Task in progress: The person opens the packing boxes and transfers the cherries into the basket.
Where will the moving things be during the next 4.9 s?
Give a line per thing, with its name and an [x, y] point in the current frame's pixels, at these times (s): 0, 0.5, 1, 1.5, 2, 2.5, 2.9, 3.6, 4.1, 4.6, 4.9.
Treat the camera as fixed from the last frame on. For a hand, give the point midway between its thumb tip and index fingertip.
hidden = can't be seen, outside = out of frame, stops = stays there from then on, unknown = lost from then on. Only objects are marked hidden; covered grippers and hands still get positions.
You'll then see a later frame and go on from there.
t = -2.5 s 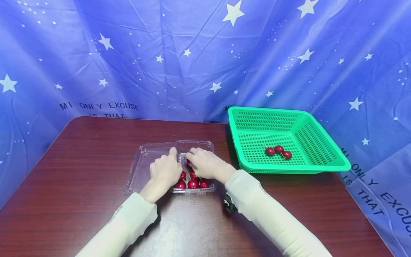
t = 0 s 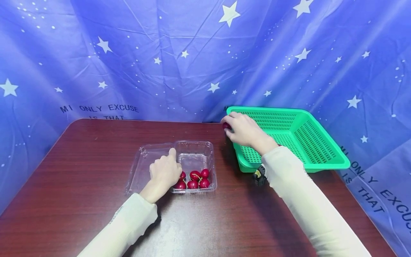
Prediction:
red cherry: [227, 126] [245, 121] [262, 127] [271, 133] [274, 136] [274, 138] [274, 139] stops
right hand: [229, 127] [248, 122] [266, 127] [275, 134] [279, 136] [278, 138] [278, 139] [277, 141] [276, 137] [270, 134] [268, 130]

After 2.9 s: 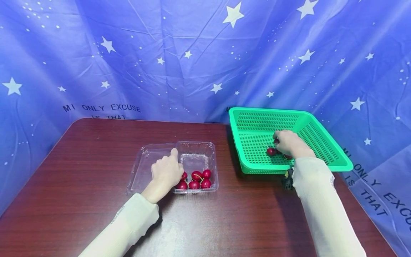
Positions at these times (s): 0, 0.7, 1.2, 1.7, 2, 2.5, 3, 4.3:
right hand: [280, 141] [279, 142] [278, 139] [273, 135] [271, 131] [259, 122] [240, 125] [210, 149]

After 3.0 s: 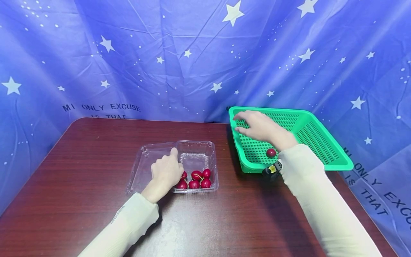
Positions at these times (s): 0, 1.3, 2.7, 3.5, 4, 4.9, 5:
red cherry: [196, 175] [196, 175] [196, 175] [196, 175] [193, 174] [189, 169] [189, 169]
right hand: [240, 125] [210, 149] [208, 173] stops

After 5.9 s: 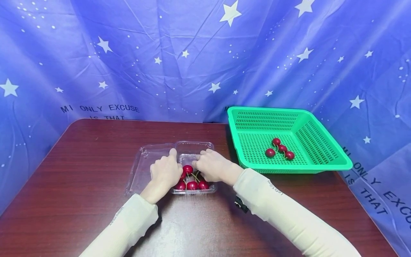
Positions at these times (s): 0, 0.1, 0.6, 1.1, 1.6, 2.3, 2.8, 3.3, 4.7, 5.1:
red cherry: [200, 174] [200, 174] [201, 166] [204, 154] [211, 142] [229, 128] [245, 124] [261, 124] [281, 138] [281, 145]
right hand: [205, 171] [206, 170] [204, 164] [208, 156] [215, 144] [230, 130] [246, 125] [261, 125] [283, 141] [284, 144]

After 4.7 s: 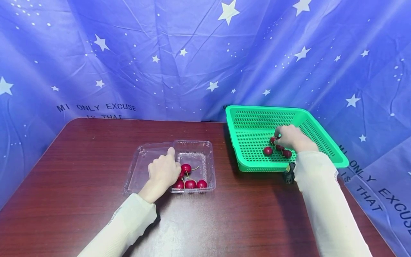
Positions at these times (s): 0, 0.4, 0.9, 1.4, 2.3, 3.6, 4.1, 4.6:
red cherry: [279, 137] [279, 143] [277, 146] [275, 153] stops
right hand: [280, 140] [281, 143] [279, 145] [280, 145] [278, 141] [245, 124] [221, 131] [205, 145]

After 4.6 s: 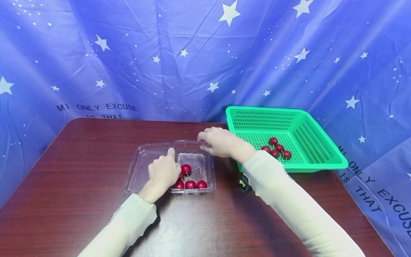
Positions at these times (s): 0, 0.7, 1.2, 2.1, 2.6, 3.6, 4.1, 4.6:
right hand: [205, 145] [194, 161] [191, 168] [191, 169] [191, 170] [192, 170] [193, 171] [196, 170]

